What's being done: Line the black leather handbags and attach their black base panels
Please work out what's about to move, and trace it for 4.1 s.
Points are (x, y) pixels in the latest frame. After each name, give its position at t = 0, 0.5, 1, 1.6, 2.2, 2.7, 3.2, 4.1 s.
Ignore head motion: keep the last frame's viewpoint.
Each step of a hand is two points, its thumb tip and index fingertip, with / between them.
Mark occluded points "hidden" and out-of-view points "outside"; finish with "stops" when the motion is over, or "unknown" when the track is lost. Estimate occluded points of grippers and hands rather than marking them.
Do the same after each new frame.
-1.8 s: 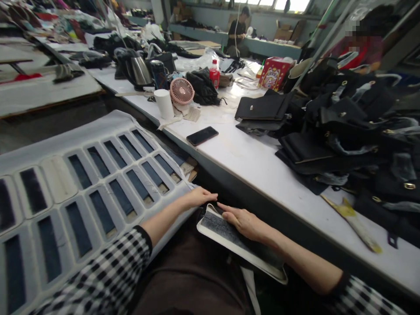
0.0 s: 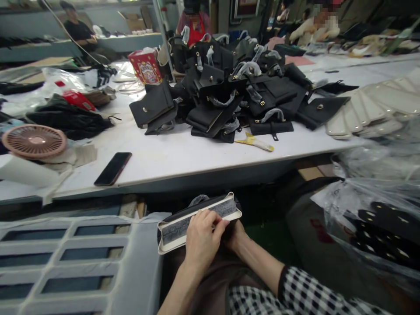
left hand: (225, 220)/(221, 226) (223, 218)/(221, 225) (225, 218)/(222, 225) (222, 221)/(222, 227) (205, 231)/(205, 235) (187, 238)/(186, 240) (174, 244)/(172, 246) (177, 234)/(170, 213)
right hand: (223, 207)/(215, 211) (214, 223)/(213, 217) (229, 208)/(226, 213) (234, 239)/(226, 223) (217, 244)/(213, 228) (200, 252)/(195, 235) (193, 258)/(183, 239) (211, 241)/(201, 229)

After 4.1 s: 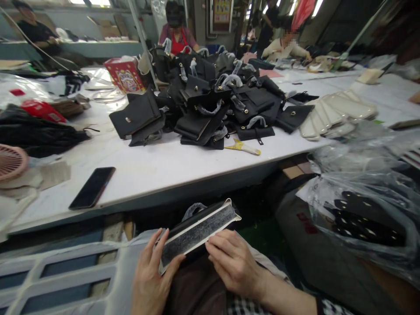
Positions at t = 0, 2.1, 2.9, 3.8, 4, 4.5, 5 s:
black handbag with white-edged grey base: (198, 234) (213, 214) (200, 232) (201, 231) (200, 230) (197, 232) (196, 233)
yellow scraper with taped handle: (243, 147) (243, 147) (271, 228) (254, 237) (252, 238) (246, 238) (239, 236)
left hand: (178, 252)/(167, 230) (239, 206)/(241, 218) (233, 219)/(244, 219) (236, 216)/(245, 216) (236, 215)/(245, 215) (235, 215)/(247, 211) (237, 216)/(249, 204)
right hand: (216, 253)/(205, 243) (237, 168)/(237, 173) (260, 217)/(258, 219) (241, 223)/(239, 228) (240, 222)/(238, 228) (236, 219)/(236, 230) (230, 219)/(229, 230)

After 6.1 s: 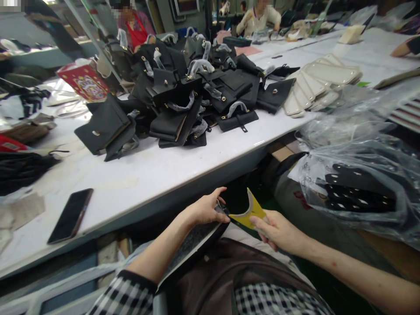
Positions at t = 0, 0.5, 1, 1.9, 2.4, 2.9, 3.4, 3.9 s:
yellow scraper with taped handle: (261, 221) (251, 211) (252, 209) (228, 202) (220, 200) (214, 198) (228, 195) (220, 188)
left hand: (229, 223)/(226, 189) (228, 221)/(226, 187) (227, 221)/(218, 189) (211, 202)/(219, 201) (211, 203)/(218, 209) (212, 204)/(211, 217) (213, 205)/(204, 192) (211, 205)/(212, 193)
right hand: (250, 220)/(255, 231) (241, 213)/(246, 215) (241, 205)/(247, 215) (218, 196)/(221, 206) unknown

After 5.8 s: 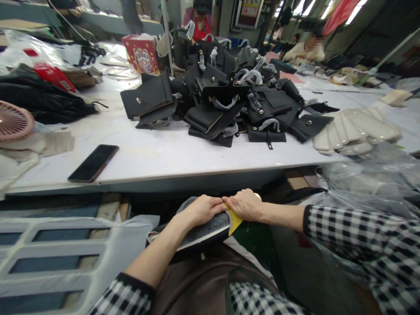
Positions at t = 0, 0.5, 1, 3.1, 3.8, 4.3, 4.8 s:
black handbag with white-edged grey base: (193, 234) (192, 233) (198, 227) (201, 227) (194, 231) (187, 234) (190, 234)
yellow scraper with taped handle: (239, 213) (244, 219) (250, 220) (145, 213) (145, 216) (147, 217) (157, 218)
left hand: (227, 205)/(227, 211) (226, 204)/(229, 204) (228, 203)/(230, 203) (143, 245)/(138, 231) unknown
right hand: (225, 201)/(231, 206) (230, 205)/(240, 214) (240, 202)/(248, 223) (122, 249)/(143, 224) (122, 252)/(144, 228) (122, 248)/(146, 226) (130, 246)/(153, 230)

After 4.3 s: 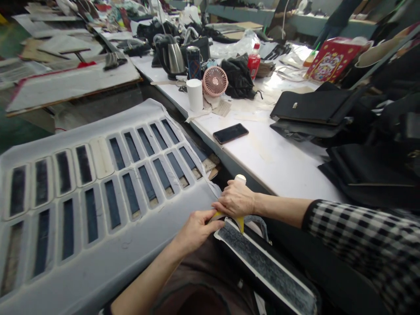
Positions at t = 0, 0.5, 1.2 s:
yellow scraper with taped handle: (236, 204) (242, 212) (253, 231)
left hand: (224, 222)/(225, 224) (225, 223)/(220, 233) (230, 217)/(236, 215)
right hand: (213, 206)/(228, 206) (217, 210)/(230, 215) (234, 214)/(244, 227)

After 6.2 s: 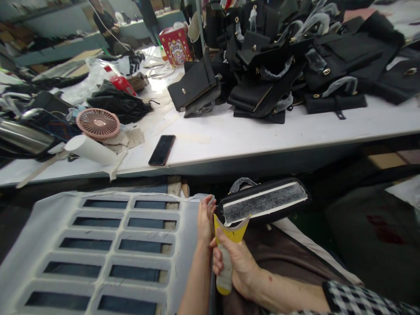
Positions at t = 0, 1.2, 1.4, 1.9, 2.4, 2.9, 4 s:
black handbag with white-edged grey base: (262, 203) (269, 198) (270, 198) (275, 198) (271, 197) (283, 203) (262, 204)
yellow scraper with taped handle: (227, 251) (235, 246) (239, 245) (247, 238) (253, 234) (264, 246) (322, 174)
left hand: (206, 198)/(217, 196) (227, 187)/(237, 193) (226, 188)/(236, 193) (229, 182)/(235, 193) (245, 180)/(234, 176) (230, 175)/(226, 170) (221, 210)/(220, 200)
right hand: (220, 229)/(214, 245) (226, 223)/(218, 245) (226, 223)/(221, 247) (233, 217)/(230, 242) (242, 228)/(245, 249) (255, 237)/(244, 238) (316, 163)/(298, 169)

